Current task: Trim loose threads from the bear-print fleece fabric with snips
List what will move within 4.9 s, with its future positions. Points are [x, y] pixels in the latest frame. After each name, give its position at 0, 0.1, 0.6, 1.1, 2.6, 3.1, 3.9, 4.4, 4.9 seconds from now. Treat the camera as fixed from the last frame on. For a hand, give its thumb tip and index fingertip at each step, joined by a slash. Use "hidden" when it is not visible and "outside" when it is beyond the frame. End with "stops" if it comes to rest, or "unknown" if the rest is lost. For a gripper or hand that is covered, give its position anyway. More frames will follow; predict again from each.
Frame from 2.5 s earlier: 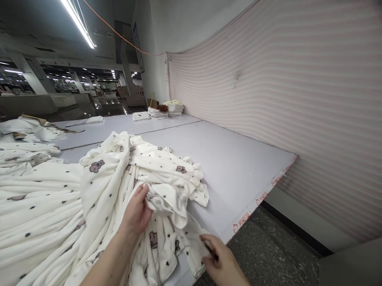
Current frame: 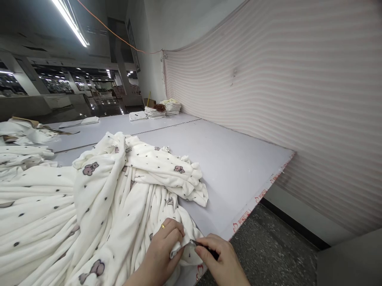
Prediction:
black thread snips: [204, 248] [208, 247] [200, 234] [208, 227] [208, 233] [206, 210] [218, 217] [211, 234] [210, 240]
left hand: [179, 243]/[181, 248] [181, 242]/[181, 249] [184, 229]/[184, 227] [191, 227]/[190, 233] unknown
right hand: [197, 246]/[193, 247] [197, 246]/[194, 243] [191, 233]/[190, 231] [198, 225]/[200, 223] [199, 227]/[193, 226] [203, 210]/[200, 197] [208, 210]/[207, 220] [202, 233]/[198, 224] [201, 241]/[197, 244]

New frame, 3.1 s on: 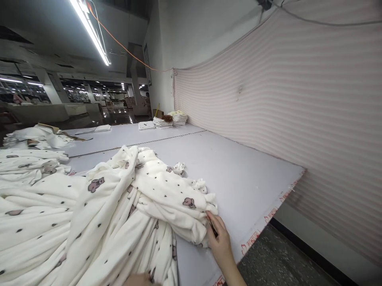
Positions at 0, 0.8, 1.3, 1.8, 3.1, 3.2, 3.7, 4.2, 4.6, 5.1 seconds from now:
black thread snips: [213, 226] [226, 235] [219, 253] [218, 260] [199, 249] [203, 246] [205, 251] [218, 233] [214, 239] [218, 238]
right hand: [209, 226]/[206, 212] [216, 227]/[214, 238] [210, 251]/[206, 242] [208, 260]/[204, 263] [192, 244]/[190, 240] [193, 238]/[190, 243] [197, 247]/[194, 237] [209, 230]/[209, 219] [207, 233]/[202, 231] [210, 233]/[205, 231]

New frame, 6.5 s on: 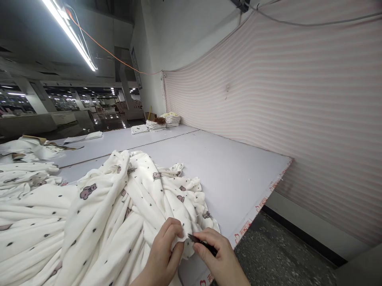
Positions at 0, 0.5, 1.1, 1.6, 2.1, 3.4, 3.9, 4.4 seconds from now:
black thread snips: [203, 244] [200, 232] [197, 233] [199, 231] [193, 230] [207, 209] [204, 231] [207, 236]
left hand: [177, 239]/[181, 243] [184, 227]/[184, 233] [179, 220]/[181, 230] [177, 225]/[179, 227] [184, 230]/[183, 234] [159, 209]/[153, 210] [182, 225]/[187, 224] [171, 238]/[180, 234]
right hand: [195, 241]/[190, 237] [193, 223]/[190, 227] [189, 230]/[186, 222] [188, 228]/[188, 217] [187, 222]/[184, 227] [204, 208]/[203, 207] [199, 229]/[196, 216] [199, 236]/[196, 227]

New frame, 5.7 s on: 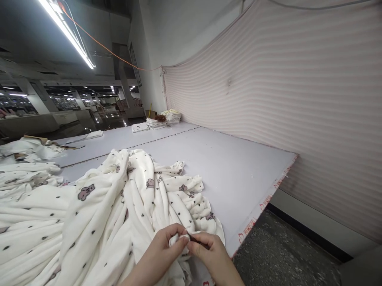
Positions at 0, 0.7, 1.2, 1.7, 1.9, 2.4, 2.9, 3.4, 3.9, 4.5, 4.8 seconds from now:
black thread snips: [198, 241] [222, 225] [220, 252] [212, 257] [213, 258] [211, 254] [221, 248] [200, 235] [199, 246] [199, 244] [204, 242]
left hand: [189, 235]/[189, 241] [194, 269]/[195, 247] [185, 246]/[192, 246] [183, 249]/[191, 251] [182, 249]/[188, 253] [182, 252]/[188, 260] [186, 234]/[187, 242] [190, 241]/[190, 238] [189, 238]/[188, 243] [190, 239]/[190, 247] [190, 239]/[193, 243]
right hand: [185, 242]/[180, 248] [214, 223]/[211, 226] [211, 250]/[205, 239] [203, 257]/[200, 252] [203, 256]/[198, 252] [202, 254]/[198, 259] [208, 240]/[206, 251] [194, 230]/[191, 235] [189, 245]/[185, 239] [190, 246]/[186, 244] [197, 238]/[193, 247]

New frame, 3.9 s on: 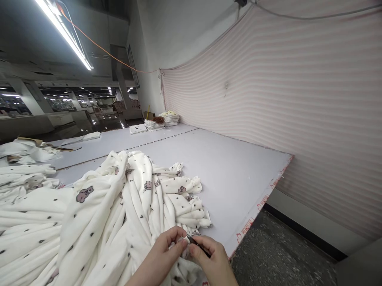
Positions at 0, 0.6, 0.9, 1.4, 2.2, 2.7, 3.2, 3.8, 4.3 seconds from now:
black thread snips: [199, 245] [199, 244] [203, 241] [204, 237] [208, 216] [207, 250] [204, 250] [200, 247] [200, 243]
left hand: [189, 238]/[188, 243] [190, 239]/[190, 247] [190, 239]/[193, 242] [190, 237]/[188, 241] [175, 238]/[159, 248] [191, 240]/[190, 236] [168, 252]/[174, 259] [169, 255]/[177, 264] [180, 227]/[181, 233]
right hand: [189, 245]/[185, 240] [190, 246]/[186, 244] [197, 238]/[193, 247] [195, 234]/[194, 235] [205, 218]/[205, 217] [197, 242]/[192, 243] [197, 252]/[192, 243] [193, 244]/[187, 253] [190, 234]/[188, 228]

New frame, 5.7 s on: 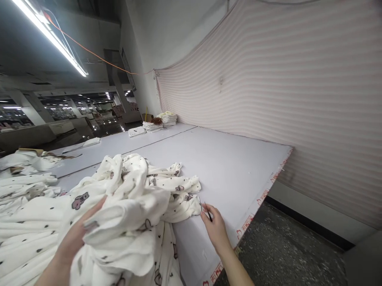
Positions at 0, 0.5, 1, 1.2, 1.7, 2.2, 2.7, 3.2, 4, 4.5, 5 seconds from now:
black thread snips: [208, 214] [217, 238] [202, 222] [206, 225] [199, 239] [214, 216] [186, 242] [198, 238] [190, 241] [192, 221] [188, 228]
right hand: [200, 211]/[200, 204] [208, 235]/[207, 241] [199, 223]/[198, 223] [200, 224]/[200, 232] [197, 235]/[193, 218] [204, 211]/[203, 217] [180, 239]/[180, 236] [186, 231]/[187, 230] [181, 238]/[178, 239] [185, 220]/[185, 223] [182, 224]/[182, 230]

